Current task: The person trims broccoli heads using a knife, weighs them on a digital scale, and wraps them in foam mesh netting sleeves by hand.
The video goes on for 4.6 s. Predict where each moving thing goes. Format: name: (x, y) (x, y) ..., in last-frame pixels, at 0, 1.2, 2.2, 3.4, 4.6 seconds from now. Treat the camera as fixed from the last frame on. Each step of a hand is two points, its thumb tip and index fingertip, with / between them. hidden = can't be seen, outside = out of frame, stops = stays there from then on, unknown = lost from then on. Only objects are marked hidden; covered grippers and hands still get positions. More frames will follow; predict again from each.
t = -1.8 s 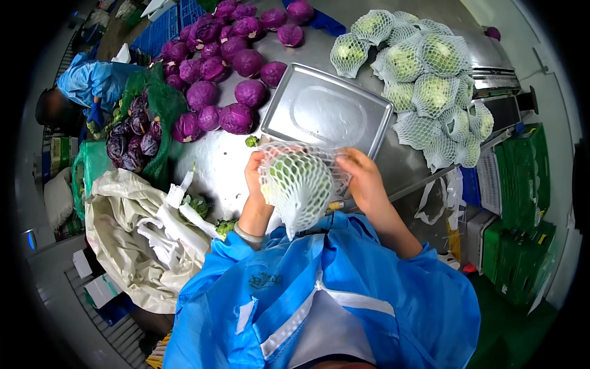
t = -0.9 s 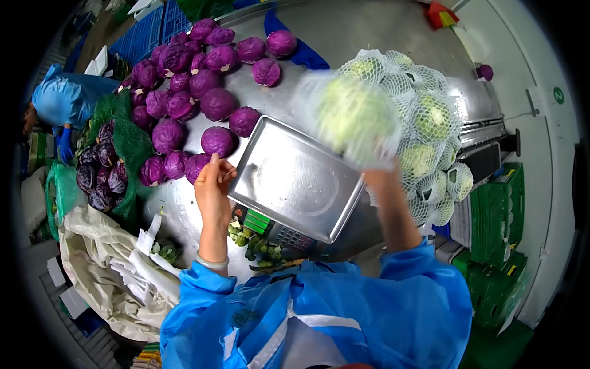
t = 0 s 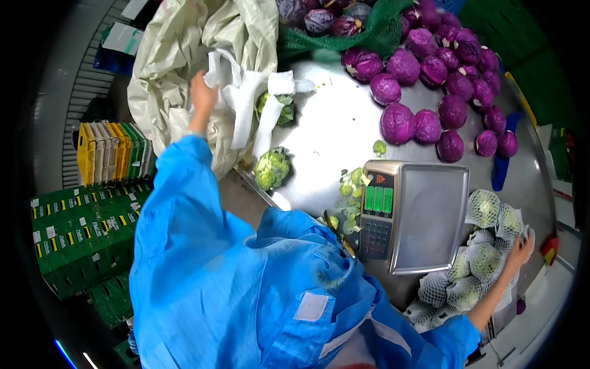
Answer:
broccoli head: (272, 169) (299, 185) (440, 264) (437, 244) (306, 207)
white foam net sleeve: (242, 109) (260, 141) (326, 218) (390, 143) (250, 152)
knife with wooden handle: (343, 243) hidden hidden (371, 269) (317, 216)
left hand: (217, 84)/(207, 72) (261, 120)/(262, 107) (363, 187)/(368, 174) (439, 214)/(436, 213) (293, 184)/(304, 208)
right hand: (518, 236)/(528, 230) (300, 191)/(323, 172) (372, 247)/(371, 234) (363, 288)/(371, 286) (323, 242)/(329, 234)

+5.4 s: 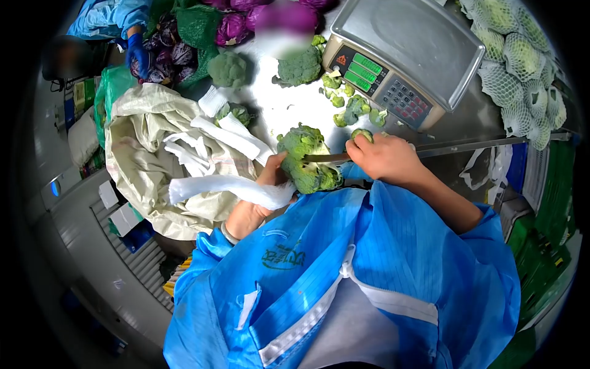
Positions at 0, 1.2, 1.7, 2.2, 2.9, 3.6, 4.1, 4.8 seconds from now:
broccoli head: (309, 159) (436, 37) (432, 39) (432, 39) (413, 65) (491, 130) (486, 115) (486, 115)
white foam net sleeve: (230, 189) (438, 109) (318, 161) (398, 130) (411, 66) (492, 124) (486, 115) (486, 115)
broccoli head: (300, 65) (300, 65) (300, 65) (300, 65) (300, 65) (300, 65) (280, 51) (407, 43)
knife with wooden handle: (334, 158) (393, 137) stops
left hand: (280, 149)/(307, 160) (435, 36)/(419, 4) (319, 62)/(306, 52) (357, 66)/(380, 61) (381, 17)/(411, 41) (406, 39)/(405, 31) (284, 56)/(267, 45) (207, 122)/(191, 123)
right hand: (366, 155)/(360, 145) (417, 134)/(418, 125) (342, 132)/(349, 114) (413, 126)/(397, 104) (456, 54)/(444, 49) (504, 130)/(499, 116) (449, 83)/(462, 53) (421, 47)/(436, 27)

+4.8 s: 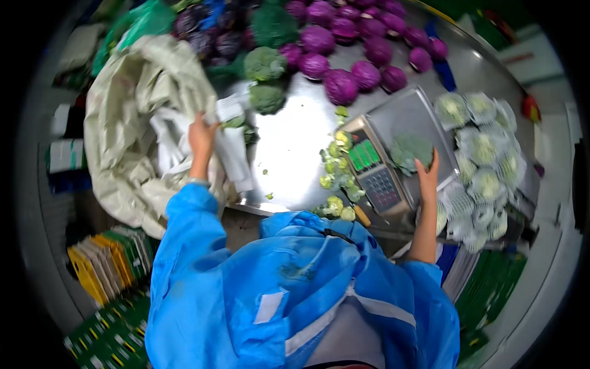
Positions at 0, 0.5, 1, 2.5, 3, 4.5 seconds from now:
broccoli head: (411, 152) (416, 159) (416, 159) (500, 153) (505, 117) hidden
white foam net sleeve: (175, 143) (314, 174) (358, 208) (515, 148) (514, 105) hidden
broccoli head: (265, 64) (265, 64) (265, 64) (265, 64) (296, 100) (432, 161)
white foam net sleeve: hidden (238, 150) (238, 150) (238, 150) hidden (300, 174)
left hand: (218, 122)/(203, 113) (366, 132)/(365, 128) (400, 176)/(406, 174) (367, 108)/(363, 93) (316, 90)/(303, 74) (371, 141)/(377, 139)
right hand: (419, 160)/(436, 149) (367, 160)/(370, 141) (413, 204)/(408, 193) (512, 161)/(507, 151) (506, 116)/(518, 110) (367, 174)/(368, 161)

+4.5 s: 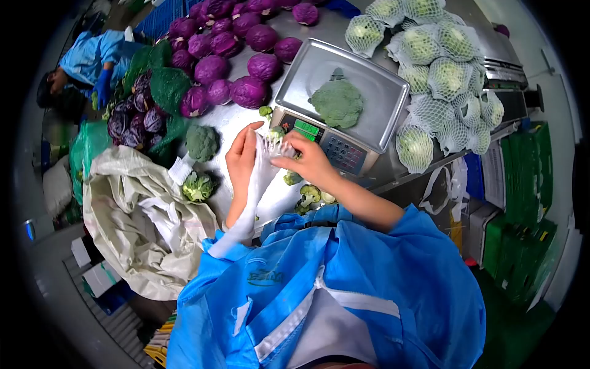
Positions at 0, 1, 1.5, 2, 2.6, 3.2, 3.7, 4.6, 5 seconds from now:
broccoli head: (336, 101) (339, 122) (361, 119) (474, 7) hidden hidden hidden hidden hidden
white foam net sleeve: (254, 189) (305, 139) (326, 135) (473, 0) hidden hidden hidden hidden hidden
broccoli head: (202, 142) (202, 142) (202, 142) (202, 142) (208, 147) (336, 80) (347, 89) (356, 93) (356, 93)
white foam net sleeve: hidden hidden hidden hidden hidden hidden (143, 216) (170, 284) (175, 290)
left hand: (255, 134)/(264, 126) (294, 90)/(330, 104) (325, 90)/(341, 90) (288, 87)/(286, 75) (213, 151)/(193, 138) (224, 143)/(211, 122) (166, 216)/(160, 215) (143, 252)/(142, 240) (162, 248)/(162, 236)
right hand: (280, 161)/(279, 148) (362, 116)/(359, 121) (400, 117)/(380, 108) (487, 22)/(484, 22) (399, 34)/(397, 16) (323, 105)/(333, 66) (329, 106)/(327, 75) (306, 131)/(294, 102) (185, 239)/(166, 227)

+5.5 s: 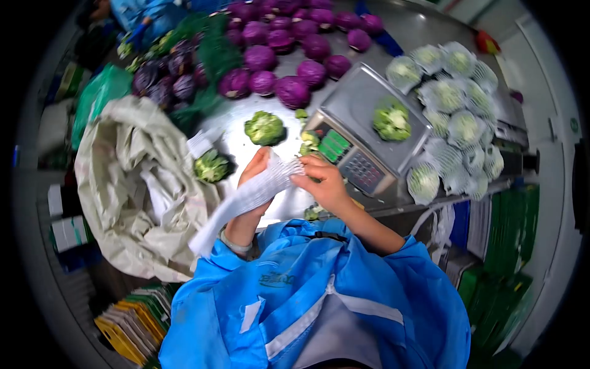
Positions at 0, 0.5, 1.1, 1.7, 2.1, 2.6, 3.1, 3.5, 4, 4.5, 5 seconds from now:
broccoli head: (392, 121) (392, 121) (400, 130) (414, 174) (439, 89) (372, 58) (378, 61) stops
white foam net sleeve: (244, 198) (371, 145) (384, 134) (409, 174) (438, 90) (372, 59) (378, 61) stops
broccoli head: (264, 128) (264, 128) (264, 128) (264, 128) (264, 128) (264, 128) (334, 128) (384, 119) stops
white foam net sleeve: (203, 142) (203, 142) (203, 142) (203, 142) (203, 142) (203, 142) (203, 142) (200, 124) (347, 159) (329, 149) (390, 139)
left hand: (267, 156)/(276, 152) (370, 129)/(373, 115) (371, 98)/(391, 109) (410, 141)/(420, 147) (320, 115)/(322, 111) (269, 126)/(241, 123) (294, 131)/(281, 104) (202, 137)/(194, 136) (334, 176)/(330, 133) (352, 126)/(352, 122) (388, 106)/(395, 108)
right hand: (299, 176)/(294, 170) (391, 155)/(394, 146) (428, 138)/(424, 134) (435, 184)/(420, 167) (452, 93)/(451, 83) (376, 65)/(375, 46) (344, 120)/(339, 111) (385, 132)/(382, 106) (340, 154)/(343, 145) (365, 147)/(363, 134) (416, 137)/(409, 130)

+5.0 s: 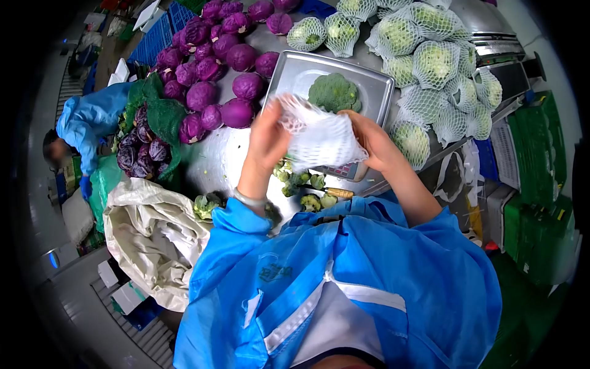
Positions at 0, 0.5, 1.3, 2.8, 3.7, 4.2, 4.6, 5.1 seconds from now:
broccoli head: (334, 94) (329, 100) (308, 173) hidden hidden hidden hidden hidden
white foam net sleeve: (321, 136) (329, 101) (314, 165) hidden hidden hidden hidden hidden
broccoli head: (271, 215) hidden hidden (250, 224) (317, 103) (322, 102) (322, 102) (333, 106)
white foam net sleeve: hidden hidden hidden hidden (167, 224) (263, 221) (233, 206) (309, 149)
left hand: (290, 110)/(305, 103) (305, 93)/(307, 92) (267, 137)/(289, 132) (211, 207)/(190, 200) (170, 229)/(161, 230) (237, 197)/(226, 181) (264, 162)/(265, 151) (318, 117)/(345, 83)
right hand: (349, 121)/(340, 114) (349, 85)/(350, 89) (362, 127)/(355, 134) (262, 229)/(241, 215) (316, 110)/(331, 81) (253, 210)/(253, 204) (273, 189)/(271, 170) (336, 198)/(335, 194)

